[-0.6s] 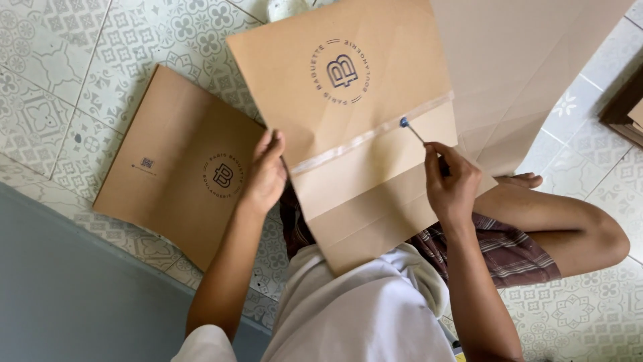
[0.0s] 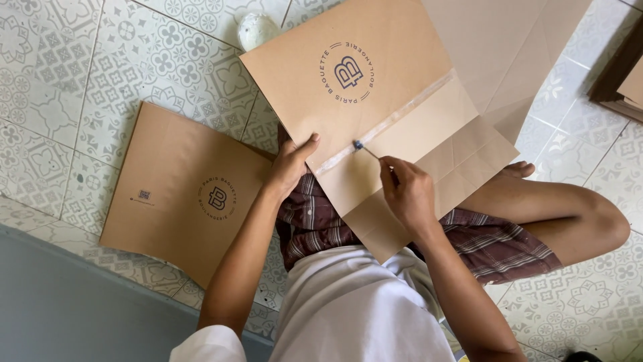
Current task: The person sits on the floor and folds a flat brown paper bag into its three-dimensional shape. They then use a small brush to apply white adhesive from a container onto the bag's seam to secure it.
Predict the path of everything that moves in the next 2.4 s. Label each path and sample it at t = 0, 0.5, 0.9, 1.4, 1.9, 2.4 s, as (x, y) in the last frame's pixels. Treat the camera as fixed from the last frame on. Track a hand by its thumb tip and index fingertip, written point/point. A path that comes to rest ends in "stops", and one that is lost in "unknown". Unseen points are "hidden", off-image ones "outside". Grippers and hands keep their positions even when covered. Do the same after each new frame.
small glue brush with blue tip: (374, 156) (350, 167) (346, 169) (335, 175) stops
right hand: (386, 164)/(381, 162) (361, 180)/(356, 175) (356, 181)/(351, 175) (346, 189)/(338, 188) stops

